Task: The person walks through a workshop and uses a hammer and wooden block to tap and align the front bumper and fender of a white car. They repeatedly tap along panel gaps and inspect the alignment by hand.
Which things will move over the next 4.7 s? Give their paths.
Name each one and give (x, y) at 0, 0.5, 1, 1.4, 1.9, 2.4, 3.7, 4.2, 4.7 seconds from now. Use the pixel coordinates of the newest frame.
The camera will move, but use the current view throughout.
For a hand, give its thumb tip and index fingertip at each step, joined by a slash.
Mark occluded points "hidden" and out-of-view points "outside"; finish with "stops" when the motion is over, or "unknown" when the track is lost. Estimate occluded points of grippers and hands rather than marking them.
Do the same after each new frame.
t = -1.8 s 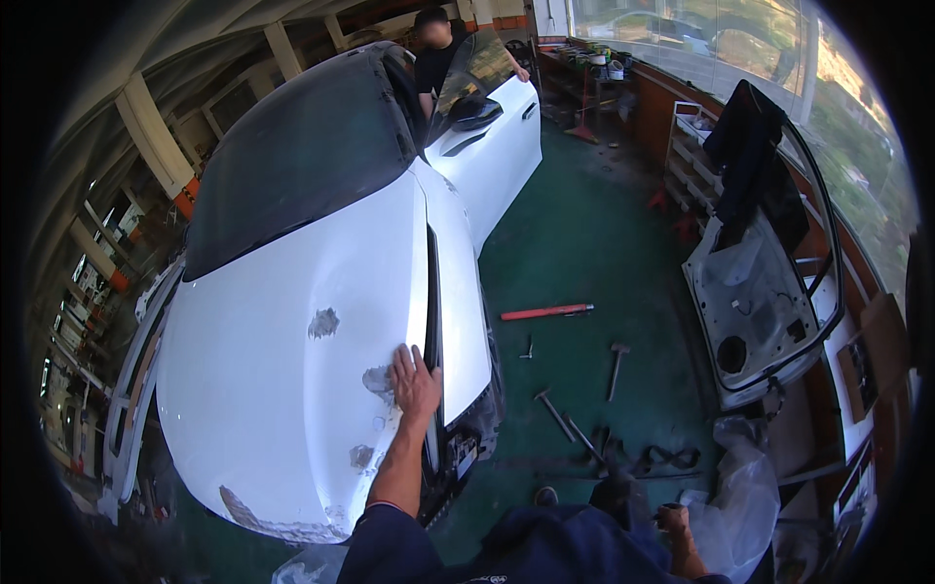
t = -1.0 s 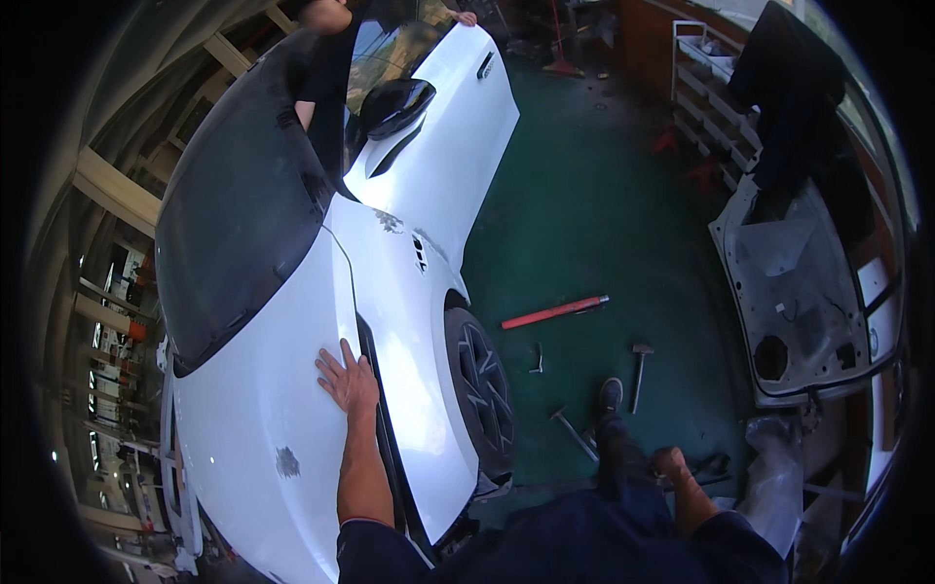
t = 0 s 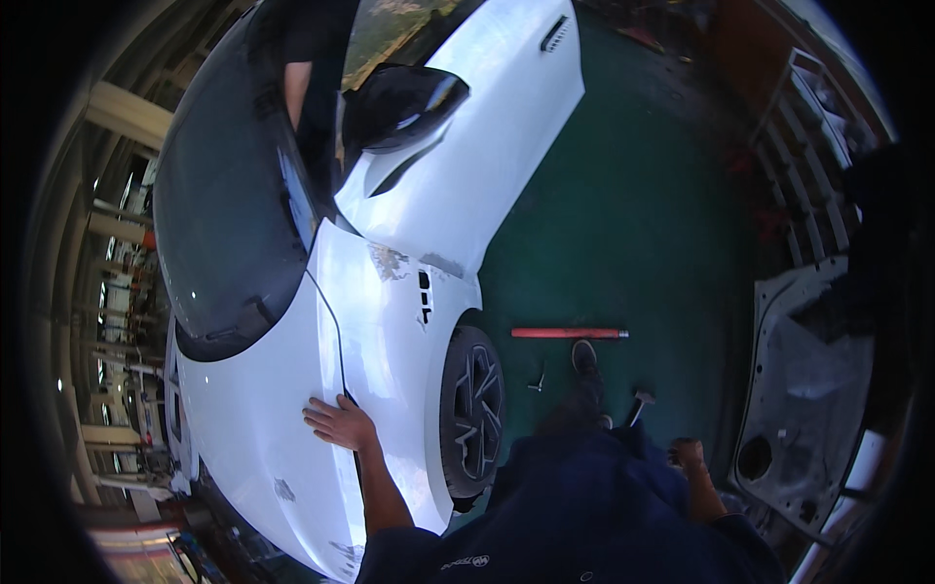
white car front door: (465, 131) (465, 131) (465, 131) (465, 131) (465, 131) (465, 131) (448, 130) (403, 140) (386, 163)
left hand: (337, 398)/(309, 401) (404, 307)/(387, 281) (443, 300)/(418, 278) (586, 324)/(566, 337) (598, 317)/(595, 320) (550, 129)/(546, 136) (546, 66)/(526, 65) (505, 56)/(484, 56) (656, 131)/(660, 138)
right hand: (672, 443)/(671, 443) (704, 323)/(702, 327) (715, 346)/(714, 348) (734, 251)/(734, 253) (669, 224)/(672, 225) (714, 144)/(715, 147) (697, 118)/(698, 120) (688, 81)/(689, 85) (689, 78)/(688, 79)

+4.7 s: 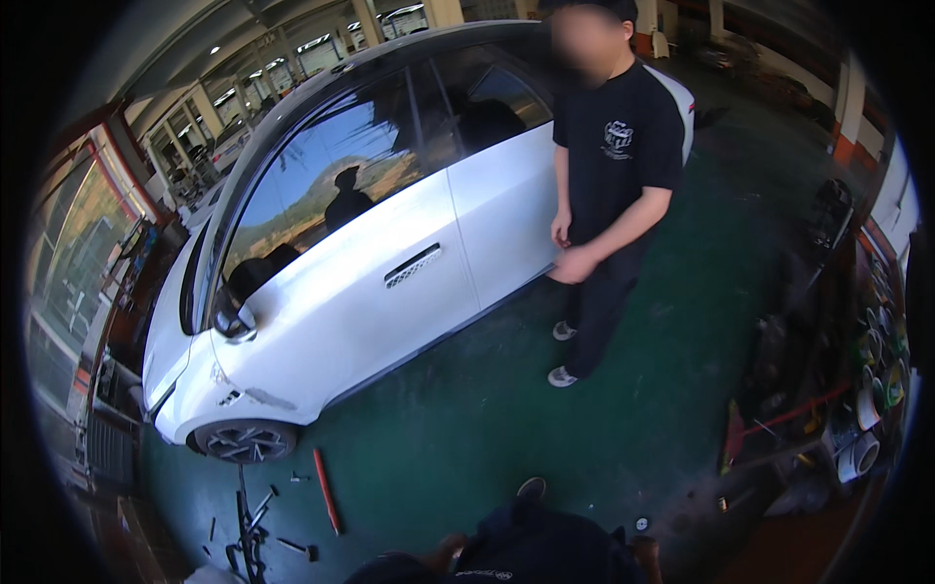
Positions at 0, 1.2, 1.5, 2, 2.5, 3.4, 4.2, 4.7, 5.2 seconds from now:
left hand: (474, 537)/(467, 541) (448, 568)/(448, 563) outside outside outside outside outside (289, 470)/(270, 469) (229, 375)/(217, 366)
right hand: (625, 550)/(627, 548) (605, 535)/(603, 531) (503, 529)/(506, 527) (491, 551)/(508, 548) (495, 555)/(505, 552) (515, 562)/(528, 557) (509, 537)/(513, 538) (461, 492)/(460, 495) (491, 459)/(494, 462)

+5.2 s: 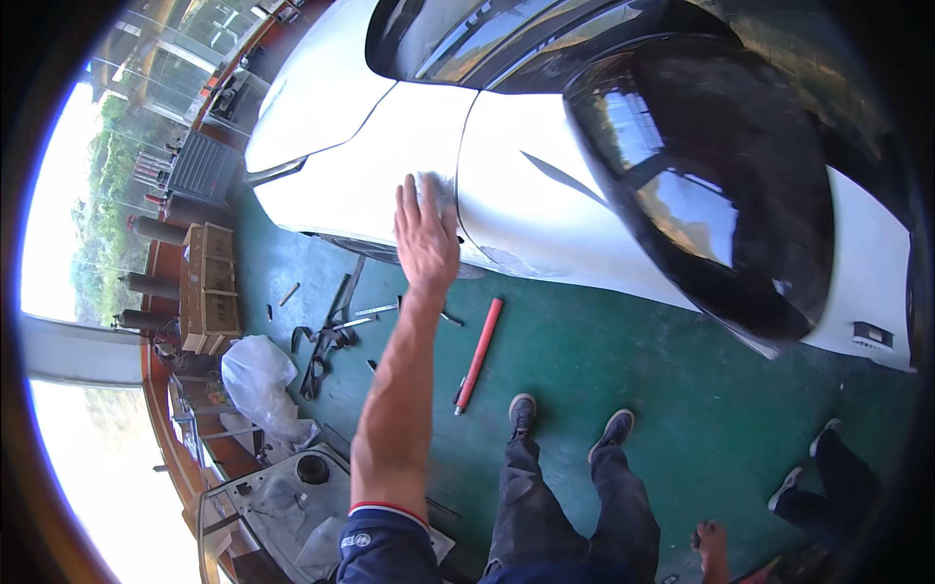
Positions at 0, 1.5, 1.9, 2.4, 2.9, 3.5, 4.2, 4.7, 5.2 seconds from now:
metal body hammer: (380, 308) (380, 308) (380, 308) (380, 308) (380, 308) (394, 313) (501, 341) (527, 340) (481, 280)
left hand: (452, 210)/(428, 177) (489, 225)/(446, 177) (484, 235)/(449, 201) (526, 249)/(487, 221) (409, 333)/(400, 333) (397, 318)/(397, 321) (436, 293)/(425, 266) (453, 152)/(435, 110) (438, 112)/(403, 75)
right hand: (699, 527)/(697, 530) (585, 356)/(592, 349) (581, 347)/(590, 343) (581, 345)/(584, 337) (585, 340)/(589, 334) (505, 348)/(510, 339) (491, 351)/(500, 334) (546, 345)/(556, 325) (520, 295)/(538, 265)

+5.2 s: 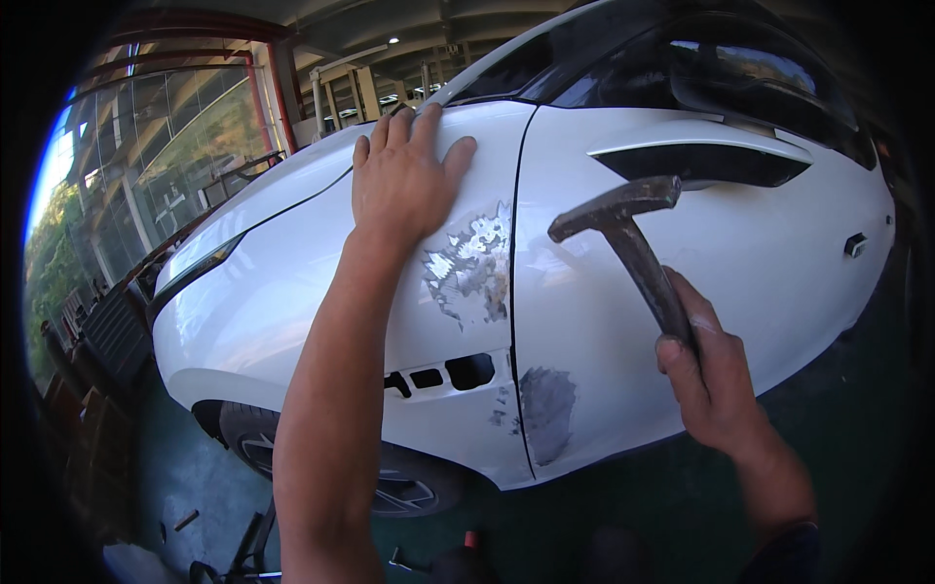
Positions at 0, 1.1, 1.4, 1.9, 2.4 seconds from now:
metal body hammer: (640, 260) (549, 248) (551, 240) (548, 249) (528, 269)
right hand: (660, 344)/(662, 285) (591, 307)/(617, 288) (593, 308)/(620, 291) (587, 317)/(615, 301) (582, 327)/(606, 309)

